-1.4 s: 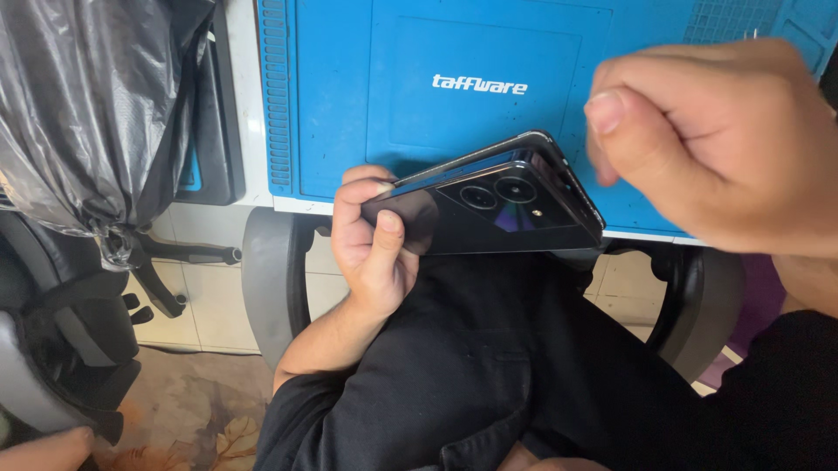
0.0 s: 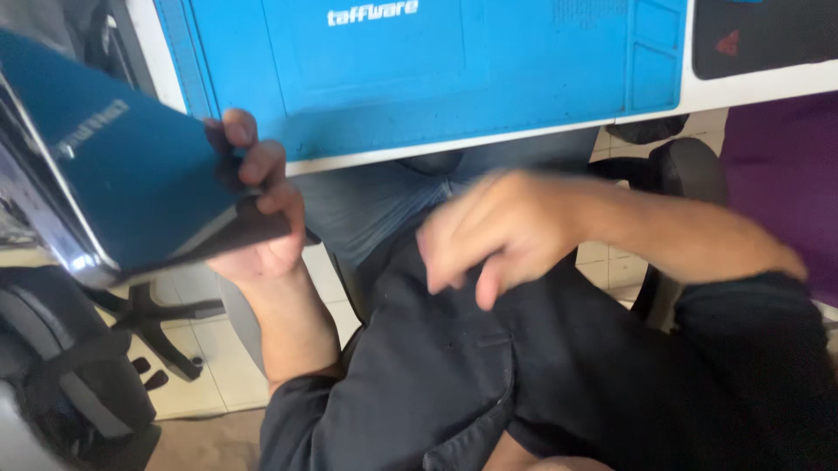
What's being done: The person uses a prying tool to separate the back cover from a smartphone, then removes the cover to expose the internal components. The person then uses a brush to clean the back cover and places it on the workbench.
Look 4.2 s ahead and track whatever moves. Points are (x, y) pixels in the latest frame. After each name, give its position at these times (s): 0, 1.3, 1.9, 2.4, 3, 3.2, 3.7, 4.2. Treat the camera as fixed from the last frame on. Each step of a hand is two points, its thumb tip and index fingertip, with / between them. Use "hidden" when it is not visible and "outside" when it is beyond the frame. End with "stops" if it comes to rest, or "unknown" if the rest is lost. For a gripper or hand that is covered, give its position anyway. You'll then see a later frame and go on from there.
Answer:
smartphone body: (124, 177) (280, 98) (537, 49) (416, 84) (417, 111) (428, 100) (395, 86) (372, 98)
phone screen panel with silver backing: (131, 157) (303, 105) (600, 34) (436, 82) (443, 105) (472, 98) (573, 60) (582, 67)
left hand: (176, 167)/(213, 134) (278, 142)/(328, 111) (462, 78)/(480, 16) (449, 171)/(389, 11) (455, 187)/(386, 43) (451, 182)/(378, 44) (392, 180)/(289, 34) (331, 168)/(275, 60)
right hand: (470, 259)/(434, 233) (481, 155)/(469, 164) (489, 168)/(503, 9) (468, 152)/(442, 10) (466, 162)/(430, 31) (481, 163)/(450, 22) (532, 138)/outside (555, 142)/outside

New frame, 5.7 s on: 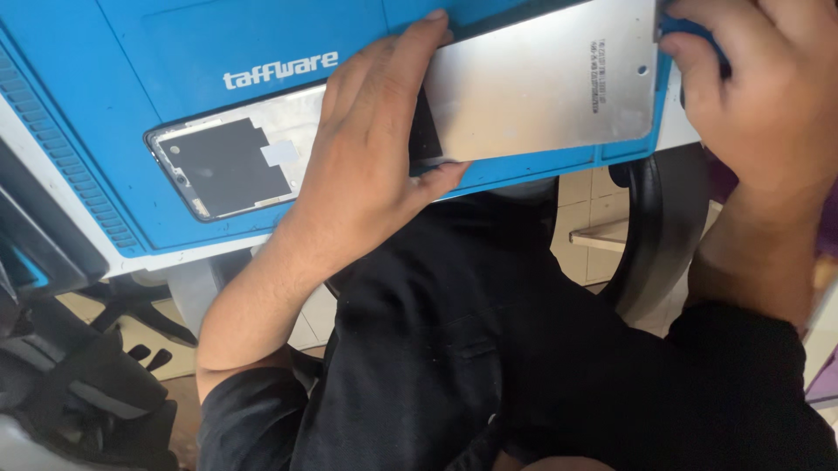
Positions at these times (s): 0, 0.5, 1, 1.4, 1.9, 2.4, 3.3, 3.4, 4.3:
phone screen panel with silver backing: (537, 89) (564, 77) (569, 88) (567, 91) (569, 91) (558, 83) (555, 82) (550, 86) (544, 86)
blue toothbrush: (694, 33) (576, 188) (590, 186) (615, 207) (655, 176) (700, 77) outside outside (729, 107)
left hand: (467, 163)/(433, 28) (482, 147)/(453, 30) (479, 151)/(456, 42) (475, 155)/(460, 31) (469, 156)/(451, 34) (467, 150)/(440, 27) (472, 163)/(450, 19) stops
right hand: (714, 65)/(717, 44) (616, 204)/(609, 201) (634, 213)/(616, 195) (649, 223)/(646, 202) (667, 210)/(679, 180) (666, 175)/(686, 131) (772, 157)/(830, 115) (771, 152)/(834, 107) (768, 118)/(834, 71)

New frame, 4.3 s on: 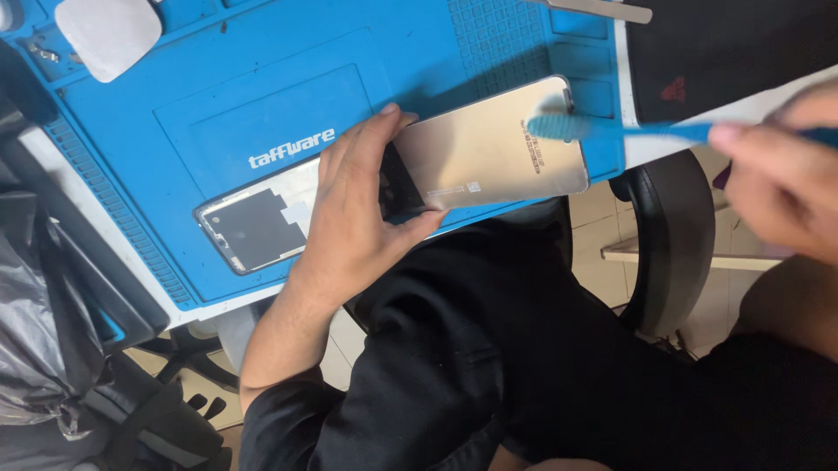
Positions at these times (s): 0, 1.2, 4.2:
smartphone body: (295, 212) (274, 216) (280, 214)
phone screen panel with silver backing: (482, 147) (473, 143) (490, 122)
left hand: (442, 214)/(392, 110) (267, 273)/(157, 206) (193, 301)/(170, 298)
right hand: (725, 135)/(771, 89) (523, 178)/(486, 97) (505, 140)/(499, 78)

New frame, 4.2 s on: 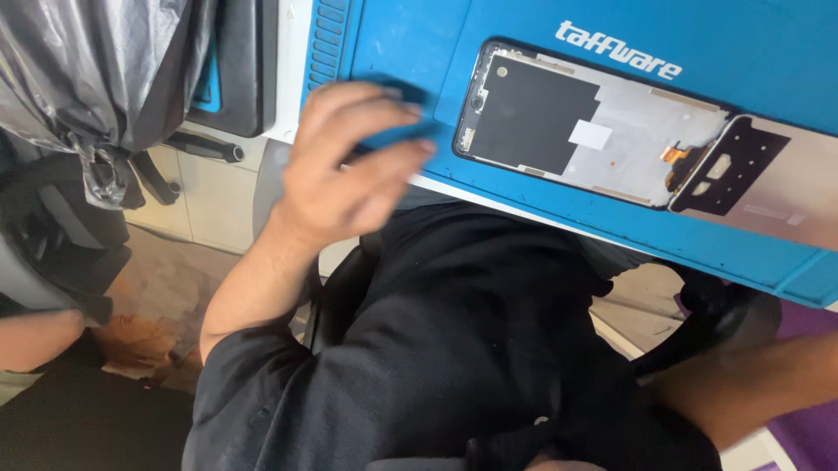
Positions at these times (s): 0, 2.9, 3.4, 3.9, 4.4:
smartphone body: (589, 127) (589, 127) (589, 127) (589, 127) (619, 164)
phone screen panel with silver backing: (779, 181) (779, 181) (779, 181) (779, 181) (812, 211)
black packet with barcode label: hidden outside (598, 59) (447, 4) (447, 4)
left hand: (413, 157)/(417, 141) (618, 157)/(750, 102) unknown

